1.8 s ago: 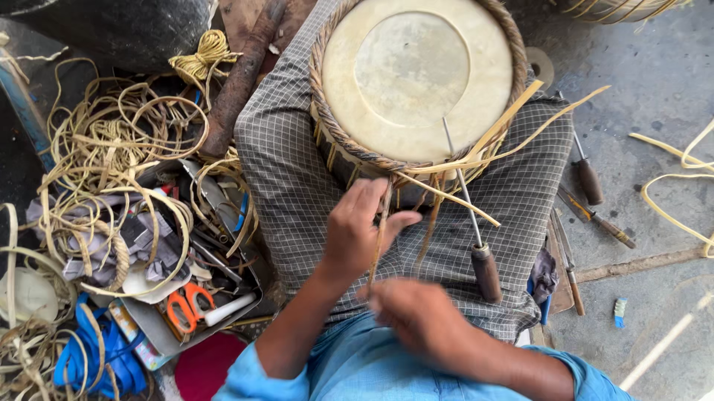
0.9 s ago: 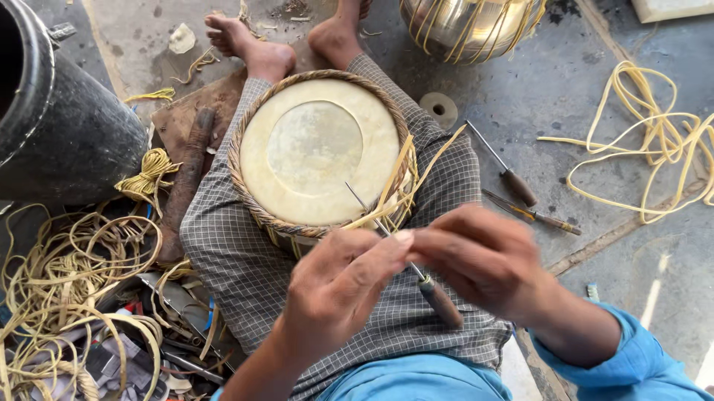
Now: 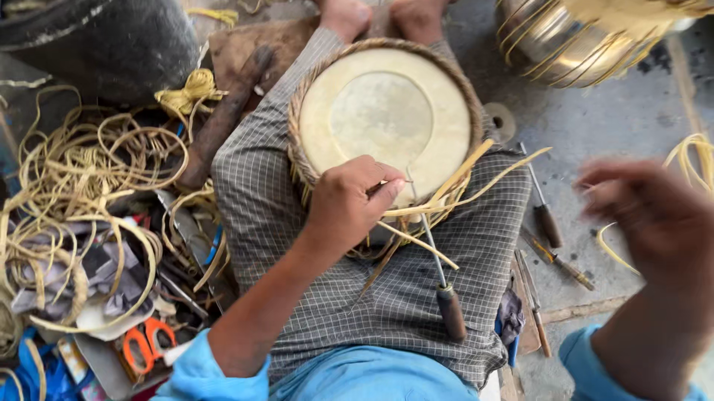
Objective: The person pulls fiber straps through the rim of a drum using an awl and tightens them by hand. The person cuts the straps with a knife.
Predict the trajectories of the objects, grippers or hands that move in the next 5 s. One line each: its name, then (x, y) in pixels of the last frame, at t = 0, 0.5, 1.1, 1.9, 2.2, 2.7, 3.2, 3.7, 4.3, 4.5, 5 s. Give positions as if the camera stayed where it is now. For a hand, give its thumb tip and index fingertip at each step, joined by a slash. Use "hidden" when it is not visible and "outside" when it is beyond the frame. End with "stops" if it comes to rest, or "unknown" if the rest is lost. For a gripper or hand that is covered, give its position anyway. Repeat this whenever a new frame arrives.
drum with braided rim: (385, 131) (385, 131) (385, 131) (368, 138) (377, 135) (377, 145) (399, 136) (396, 141) (396, 141) (392, 151) (404, 155)
long awl with wooden handle: (437, 265) (437, 265) (437, 265) (481, 313) (548, 335) hidden hidden hidden hidden hidden hidden
small purple-grey cloth: (509, 315) (509, 315) (509, 315) (509, 315) (509, 315) (509, 315) (533, 301) (395, 268) (371, 269) (364, 269) (402, 283)
brown fiber lacing strap: (385, 184) (385, 185) (397, 189) (383, 199) (398, 218) (395, 212) (391, 206) (411, 222) (399, 217) (402, 243) (421, 234)
left hand: (399, 177)/(400, 174) (401, 179)/(399, 177) (374, 211)/(360, 209) (396, 193)/(383, 189) (403, 199)/(390, 190) (370, 215)/(370, 184) (379, 224)/(383, 196) (389, 239)/(394, 220) (379, 214)/(373, 198) (340, 181)/(352, 164) (386, 218)/(393, 195)
right hand: (609, 188)/(603, 179) (456, 205)/(456, 191) (444, 178)/(452, 175) (467, 355)/(465, 349) (565, 332)/(560, 336) (521, 314)/(523, 313) (536, 309)/(547, 311) (396, 245)/(395, 233) (385, 265)/(386, 240) (387, 260)/(381, 257) (413, 260)/(403, 247)

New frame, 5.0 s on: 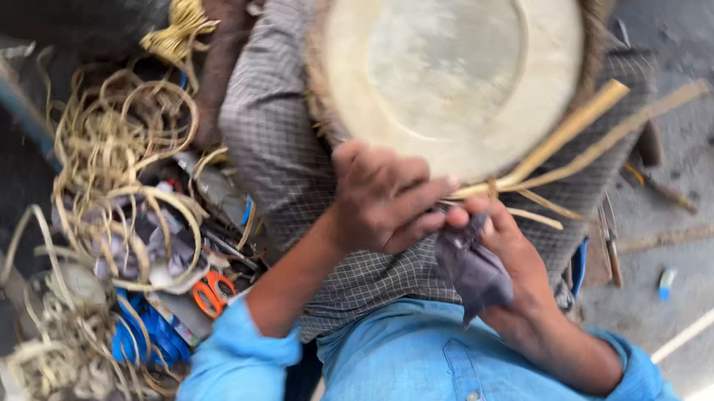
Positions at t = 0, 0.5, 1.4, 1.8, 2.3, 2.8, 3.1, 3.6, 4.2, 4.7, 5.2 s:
drum with braided rim: (455, 72) (418, 70) (410, 63) (408, 66) (414, 54) (394, 31) (410, 39) (424, 35) (413, 52) (426, 67) (398, 49)
long awl with wooden handle: hidden hidden hidden hidden hidden hidden (589, 260) (589, 260) (642, 214) (538, 223) (540, 241)
small purple-grey cloth: (473, 267) (490, 258) (517, 244) (542, 267) (530, 293) outside (590, 212) stops
brown fiber lacing strap: (492, 195) (539, 195) (480, 195) (513, 245) (506, 238) hidden hidden hidden hidden hidden hidden
left hand: (442, 201)/(448, 170) (438, 200)/(453, 184) (429, 201)/(445, 183) (431, 214)/(445, 191) (432, 204)/(450, 183) (469, 174)/(454, 158) (480, 170)/(467, 159) (477, 162)/(463, 151) (462, 126)/(457, 119) (482, 111)/(466, 102) (458, 146)/(462, 131)
right hand: (484, 232)/(468, 213) (513, 248)/(521, 214) (499, 217)/(498, 208) (528, 299)/(519, 289) (494, 303)/(493, 296) outside (636, 196)/(635, 178) (638, 229)/(642, 228) (634, 289)/(635, 253) (575, 296)/(592, 247) (575, 314)/(583, 261)

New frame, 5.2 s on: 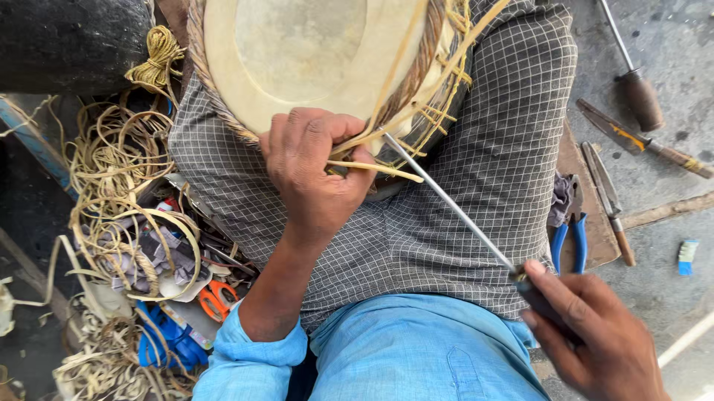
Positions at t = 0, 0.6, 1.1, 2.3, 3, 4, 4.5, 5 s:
drum with braided rim: (326, 61) (281, 58) (274, 58) (293, 60) stops
long awl with wooden handle: (486, 242) (509, 222) (499, 195) (452, 163) (462, 179) (462, 179) (462, 179) (433, 179)
brown fiber lacing strap: hidden hidden hidden (318, 196) (285, 191) (342, 244) (164, 283) (286, 147)
left hand: (365, 146)/(355, 131) (341, 153)/(321, 143) (345, 154)/(318, 143) (269, 171)/(256, 160) (332, 214)/(321, 208) (363, 217)/(352, 206) (254, 222)/(231, 205) (331, 122)/(324, 131)
right hand: (523, 318)/(526, 261) (562, 311)/(562, 256) (553, 269)/(553, 222) (448, 234)/(457, 198) (335, 185)/(341, 182) (437, 219)/(442, 209) (415, 231)/(465, 194) (435, 227)/(430, 192)

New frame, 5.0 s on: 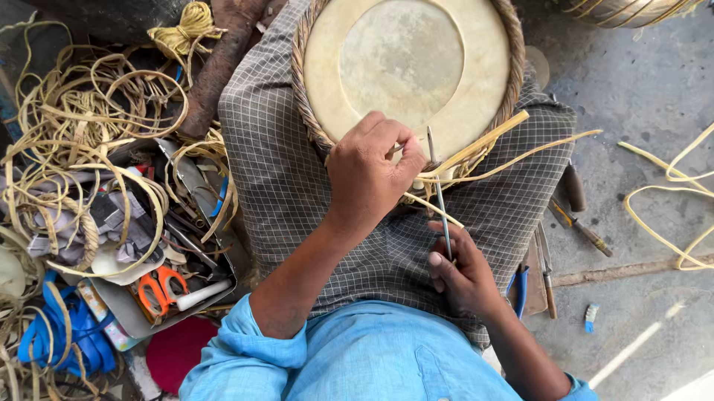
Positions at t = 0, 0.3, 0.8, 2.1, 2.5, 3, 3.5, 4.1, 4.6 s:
drum with braided rim: (407, 72) (407, 72) (407, 72) (407, 72) (405, 111) (441, 104) (420, 112) (399, 85) (400, 86)
long awl with wooden handle: (443, 217) (439, 219) (453, 239) (465, 237) (495, 292) (544, 250) (573, 243) stops
small purple-grey cloth: hidden hidden hidden hidden hidden (523, 277) (509, 290) (443, 270) (384, 253)
brown fiber lacing strap: (396, 150) (401, 147) (424, 137) (413, 152) (437, 204) (481, 179) (406, 183) (412, 180) (416, 198)
left hand: (414, 142)/(406, 147) (418, 138)/(410, 145) (427, 139)/(415, 139) (405, 132)/(410, 135) (433, 165)/(414, 174) (447, 183)/(445, 162) (407, 187)/(419, 162) (400, 211)/(402, 193) (390, 140)/(381, 136)
right hand: (437, 259)/(434, 228) (430, 255)/(431, 224) (498, 193)/(518, 165) (468, 300)/(474, 273) (478, 346)/(481, 325) (538, 271)/(557, 260) (513, 296)/(516, 279) (416, 228)/(411, 203) (405, 231)/(398, 239)

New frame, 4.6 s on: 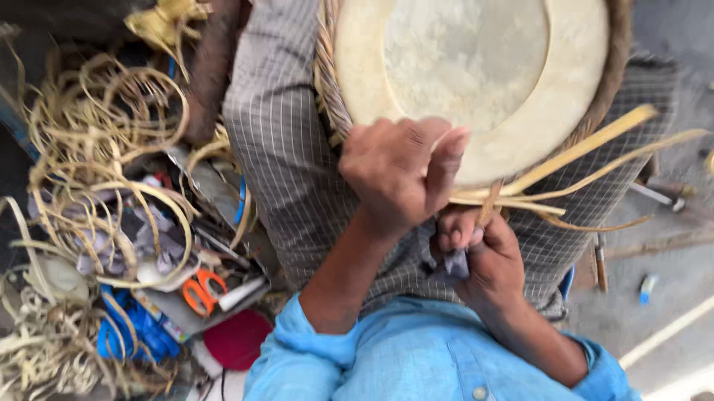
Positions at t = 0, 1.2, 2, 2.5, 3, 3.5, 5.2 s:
drum with braided rim: (469, 72) (471, 79) (470, 79) (464, 72) (457, 72) (499, 69) (493, 139)
long awl with wooden handle: (669, 200) (669, 200) (669, 200) (669, 200) (669, 200) (669, 200) (549, 229)
small purple-grey cloth: (450, 262) (531, 280) (533, 237) (509, 263) (483, 264) (459, 265) (572, 254)
brown fiber lacing strap: (490, 206) (492, 209) (519, 220) (513, 240) (515, 248) (505, 228) hidden
left hand: (458, 148)/(444, 138) (460, 217)/(475, 198) (455, 206)/(478, 188) (456, 207)/(459, 185) (447, 200)/(463, 178) (502, 201)/(513, 175) (509, 96)/(462, 104)
right hand: (471, 232)/(463, 242) (495, 239)/(506, 253) (512, 256)/(534, 229) (528, 291)/(523, 291) (535, 286)/(532, 277) (478, 308)/(483, 291) (592, 315)/(601, 278)

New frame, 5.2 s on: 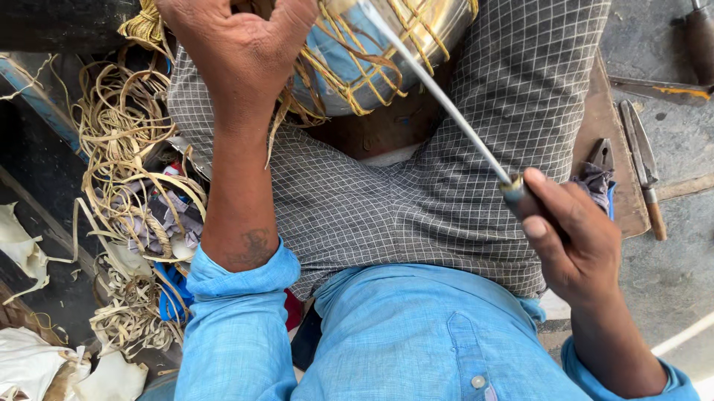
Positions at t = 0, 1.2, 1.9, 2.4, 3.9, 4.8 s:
drum with braided rim: (363, 45) (264, 6) outside outside outside outside
long awl with wooden handle: (471, 136) (443, 134) (463, 133) (442, 199) (402, 111) (321, 171)
brown fiber lacing strap: hidden hidden hidden hidden (279, 164) (301, 161)
left hand: outside/(268, 7) (285, 24)/outside (283, 39)/(245, 17) (289, 65)/(249, 43) (262, 119)/(251, 121) (311, 195)/(298, 184)
right hand: (529, 227)/(538, 182) (464, 215)/(481, 170) (480, 208)/(493, 161) (460, 282)/(471, 225) (409, 190)/(421, 153) (328, 177)/(307, 156)

